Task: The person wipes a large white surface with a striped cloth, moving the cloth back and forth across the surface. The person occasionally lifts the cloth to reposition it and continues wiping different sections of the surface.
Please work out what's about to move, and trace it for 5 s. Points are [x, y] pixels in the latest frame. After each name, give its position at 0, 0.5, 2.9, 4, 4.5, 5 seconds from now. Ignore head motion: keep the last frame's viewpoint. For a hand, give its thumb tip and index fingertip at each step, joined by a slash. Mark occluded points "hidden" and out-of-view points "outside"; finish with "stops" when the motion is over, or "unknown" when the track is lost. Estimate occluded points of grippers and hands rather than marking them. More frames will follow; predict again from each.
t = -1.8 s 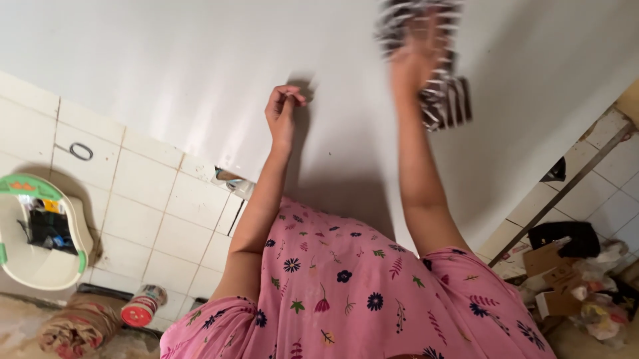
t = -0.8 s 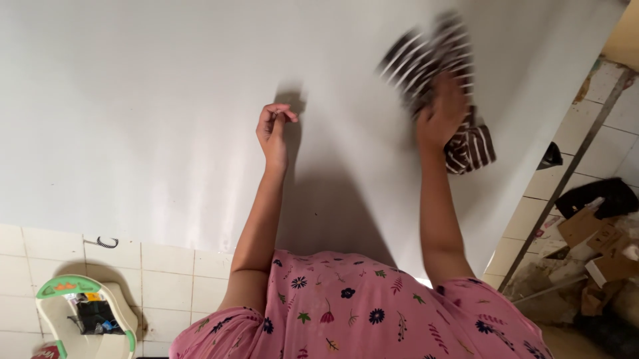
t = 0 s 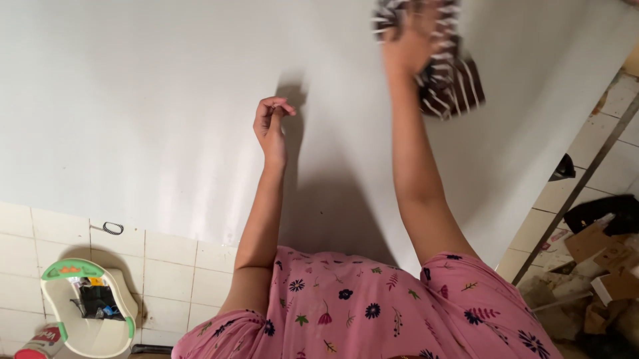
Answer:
brown and white striped cloth: [434, 48] [426, 105] [352, 153] [378, 127] [410, 110] [392, 114]
left hand: [278, 108]/[285, 100] [269, 109]/[275, 102] [284, 130]/[291, 125] [277, 129]/[283, 124] [278, 127]/[284, 121] [270, 126]/[274, 120]
right hand: [392, 34]/[408, 4] [409, 117]/[412, 93] [338, 163]/[339, 144] [360, 138]/[363, 125] [393, 119]/[399, 100] [375, 129]/[378, 112]

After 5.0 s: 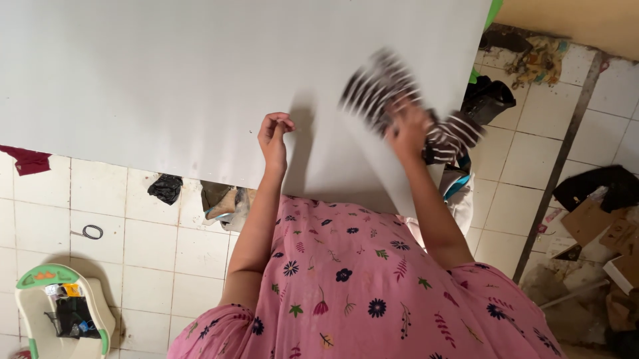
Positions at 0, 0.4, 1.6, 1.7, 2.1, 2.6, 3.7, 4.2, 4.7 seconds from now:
brown and white striped cloth: [405, 112] [353, 163] [360, 106] [339, 146] [406, 86] [421, 98] [362, 167] [378, 145] [386, 151]
left hand: [283, 123]/[288, 116] [282, 124]/[288, 117] [272, 126]/[276, 120] [270, 126]/[275, 120] [270, 124]/[275, 116] [276, 119]/[280, 112] [285, 115]/[292, 109] [294, 120]/[300, 115] [296, 121]/[302, 116]
right hand: [388, 127]/[391, 110] [340, 179]/[328, 160] [364, 122]/[355, 105] [322, 164]/[316, 148] [377, 95]/[385, 67] [401, 116]/[407, 94] [343, 178]/[337, 161] [366, 166]/[362, 147] [371, 169]/[370, 148]

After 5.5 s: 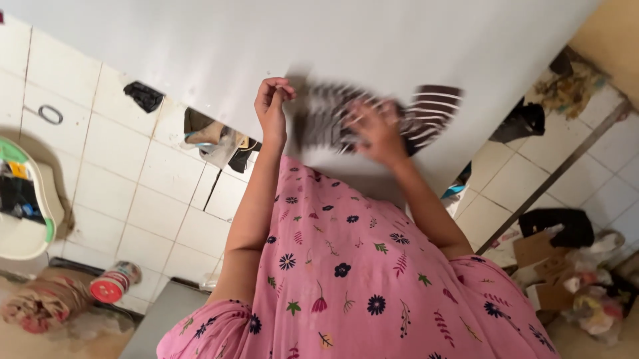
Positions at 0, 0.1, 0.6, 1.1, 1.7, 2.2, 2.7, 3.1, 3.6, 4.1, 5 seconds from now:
brown and white striped cloth: [377, 120] [405, 86] [348, 114] [356, 95] [348, 81] [415, 70] [442, 60] [348, 86] [360, 47] [425, 57] [374, 51]
left hand: [281, 90]/[286, 82] [277, 93]/[283, 84] [275, 104]/[280, 95] [260, 106]/[266, 98] [262, 104]/[267, 97] [261, 99]/[267, 92] [256, 94]/[262, 85] [249, 92]/[255, 85] [249, 100]/[254, 90] stops
right hand: [356, 137]/[350, 122] [388, 106]/[393, 98] [327, 140]/[314, 117] [345, 113]/[337, 87] [333, 109]/[328, 84] [389, 80]/[393, 50] [416, 65]/[421, 32] [335, 100]/[315, 79] [345, 63]/[329, 33] [394, 64]/[400, 31] [344, 55]/[340, 32]

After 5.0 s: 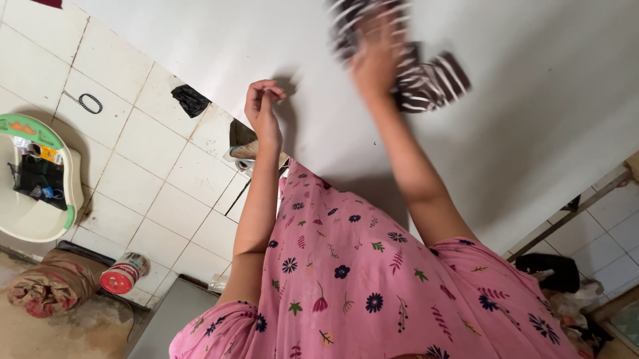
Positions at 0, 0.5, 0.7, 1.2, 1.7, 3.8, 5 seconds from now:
brown and white striped cloth: [394, 52] [447, 72] [420, 73] [472, 93] [413, 123] [464, 94] [427, 65]
left hand: [267, 92]/[273, 83] [267, 90]/[273, 80] [270, 92]/[277, 83] [266, 87]/[272, 79] [275, 90]/[282, 82] [282, 91]/[290, 84] [263, 87]/[269, 77]
right hand: [364, 54]/[361, 30] [421, 84]/[425, 55] [394, 84]/[397, 51] [447, 94]/[461, 68] [408, 128]/[402, 111] [437, 92]/[453, 69] [394, 62]/[388, 37]

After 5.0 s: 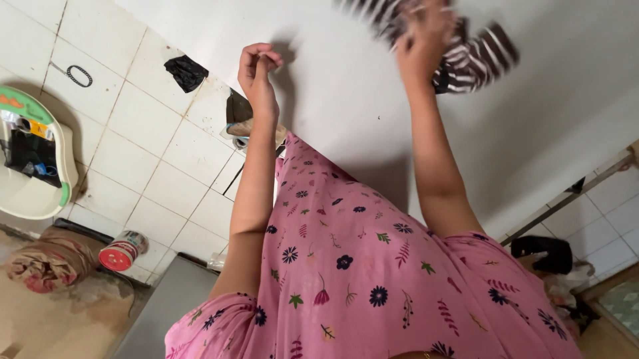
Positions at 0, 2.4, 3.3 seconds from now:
brown and white striped cloth: [443, 42] outside [364, 75]
left hand: [263, 58]/[270, 46] [238, 71]/[239, 58] [268, 63]/[274, 54]
right hand: [408, 36]/[402, 7] [248, 4]/outside [344, 85]/[327, 64]

